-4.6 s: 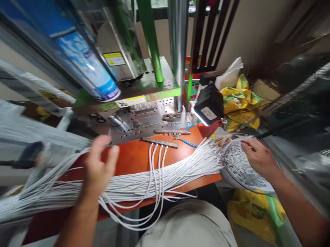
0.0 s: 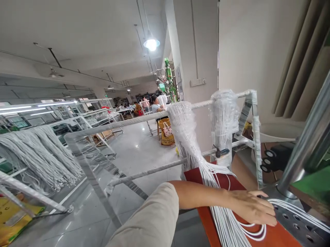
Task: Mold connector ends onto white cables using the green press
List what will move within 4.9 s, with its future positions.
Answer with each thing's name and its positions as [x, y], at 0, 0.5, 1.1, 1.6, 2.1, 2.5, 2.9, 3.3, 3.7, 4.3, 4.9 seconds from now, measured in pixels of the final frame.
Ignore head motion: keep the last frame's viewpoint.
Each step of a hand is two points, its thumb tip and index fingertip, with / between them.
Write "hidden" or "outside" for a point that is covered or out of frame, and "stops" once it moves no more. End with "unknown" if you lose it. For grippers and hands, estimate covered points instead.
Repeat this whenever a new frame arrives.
left hand: [271, 225]/[271, 228] outside unknown

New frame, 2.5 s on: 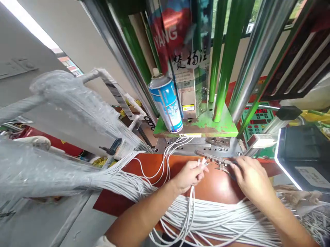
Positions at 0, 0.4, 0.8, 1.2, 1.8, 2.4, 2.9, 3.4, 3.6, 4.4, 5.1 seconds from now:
metal connector jig bar: [214, 158] [208, 160] [206, 161] [207, 160] [204, 160] [204, 160] [202, 161] [203, 161] [202, 161] [200, 165] [200, 166]
bunch of four white cables: [191, 202] [193, 190] [194, 193] [189, 195] [192, 194] [191, 197] [189, 194] [192, 194] [191, 193] [199, 230] [199, 230]
left hand: [210, 166]/[210, 174] [208, 168]/[204, 178] [209, 174]/[209, 180] [202, 162]/[201, 170] [203, 167]/[203, 171] [199, 166]/[200, 171] [199, 166]/[199, 172] [191, 162]/[192, 168] [193, 162]/[193, 168] [207, 184]/[203, 185] [206, 181]/[205, 185]
right hand: [229, 164]/[227, 162] [219, 173]/[218, 170] [215, 175]/[215, 174] [217, 172]/[215, 171] [215, 173]/[213, 170] [216, 173]/[214, 170] [215, 177]/[212, 172] [216, 174]/[214, 169] [215, 175]/[212, 169] [214, 176]/[211, 174] [214, 176]/[212, 177]

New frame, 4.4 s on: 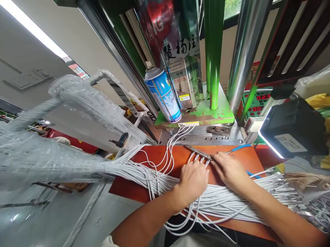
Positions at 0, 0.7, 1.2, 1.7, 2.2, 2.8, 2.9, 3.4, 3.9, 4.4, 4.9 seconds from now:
metal connector jig bar: hidden hidden hidden hidden hidden [210, 145] [210, 148] [216, 149] stops
metal connector jig bar: [199, 152] [199, 153] [197, 154] [200, 158] [200, 158] [200, 158] [200, 158] [200, 158] [200, 156] [198, 123] hidden
bunch of four white cables: [170, 148] [170, 148] [185, 130] [189, 128] [186, 131] [189, 187] [192, 192] [143, 143] hidden hidden hidden
bunch of four white cables: [194, 202] [195, 203] [185, 181] [185, 181] [185, 181] [185, 181] [185, 181] [185, 181] [189, 186] [198, 148] [198, 152]
left hand: [206, 169]/[203, 170] [206, 167]/[205, 171] [183, 139]/[177, 131] [187, 134]/[186, 131] [189, 134]/[185, 134] [189, 200]/[184, 204] [186, 208]/[184, 208] [137, 141]/[150, 146] [211, 199]/[206, 174] [204, 165]/[198, 167] [192, 129]/[194, 122]

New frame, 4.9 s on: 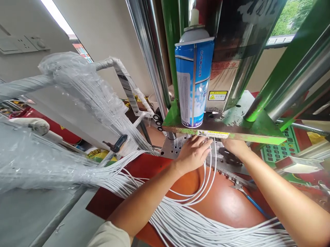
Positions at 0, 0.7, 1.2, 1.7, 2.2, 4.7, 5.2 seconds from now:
bunch of four white cables: [209, 177] [206, 173] [208, 167] stops
bunch of four white cables: hidden hidden hidden hidden hidden [212, 245] [207, 229]
left hand: [210, 150]/[213, 142] [202, 150]/[204, 138] [138, 222]/[149, 210] [137, 220]/[149, 204] outside [253, 196]/[247, 207] [232, 188]/[220, 195]
right hand: [216, 129]/[214, 131] [218, 154]/[217, 141] unknown

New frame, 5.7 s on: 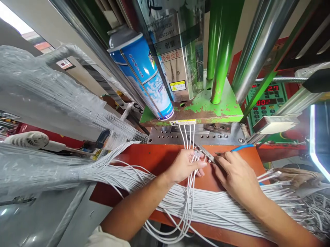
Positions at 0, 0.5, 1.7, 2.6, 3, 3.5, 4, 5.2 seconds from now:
metal connector jig bar: [207, 154] [210, 162] [213, 161] [209, 150] [209, 150] [209, 150] [209, 150] [235, 171]
blue-handled cutting pliers: [238, 150] [232, 159] [229, 158] [221, 165] [217, 167] [214, 163] [225, 156] [246, 158]
bunch of four white cables: [189, 199] [186, 198] [190, 201] [188, 201] [188, 201] [188, 201] [190, 198] [200, 226]
left hand: [210, 163]/[204, 163] [199, 151]/[201, 154] [199, 150]/[199, 156] [195, 150]/[197, 158] [196, 151]/[197, 159] [195, 151]/[197, 158] [197, 151]/[197, 158] [242, 183]/[228, 195]
right hand: [216, 163]/[216, 161] [231, 167]/[242, 164] [222, 170]/[241, 163] [225, 176]/[231, 179] [220, 177]/[225, 181] [213, 170]/[223, 173] [224, 160]/[235, 169] [239, 183]/[235, 184]

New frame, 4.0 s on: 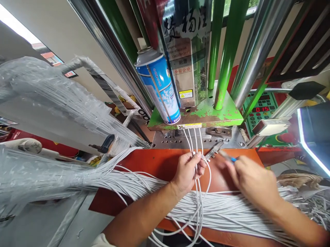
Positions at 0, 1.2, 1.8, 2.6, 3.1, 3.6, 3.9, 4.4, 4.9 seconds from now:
metal connector jig bar: [214, 150] [241, 170] [246, 172] [237, 171] [236, 173] [234, 172] [234, 172] [231, 172] [228, 174]
blue-handled cutting pliers: [229, 158] [246, 159] stops
bunch of four white cables: [200, 199] [212, 226] [211, 221] [202, 222] [205, 219] [201, 218] [201, 216] [205, 217] [201, 215]
left hand: [203, 153]/[203, 160] [248, 182]/[235, 196] [241, 177]/[230, 183] [233, 177]/[224, 184] [219, 171]/[208, 172] [218, 165]/[215, 176] [218, 164]/[216, 175] [212, 167]/[203, 170] [211, 163]/[209, 174]
right hand: [228, 162]/[239, 170] [244, 184]/[241, 186] [248, 184]/[244, 185] [241, 186]/[240, 189] [242, 185]/[241, 187] [239, 188]/[238, 190] [239, 188]/[237, 190] [239, 186]/[238, 183] [238, 189]/[236, 188]

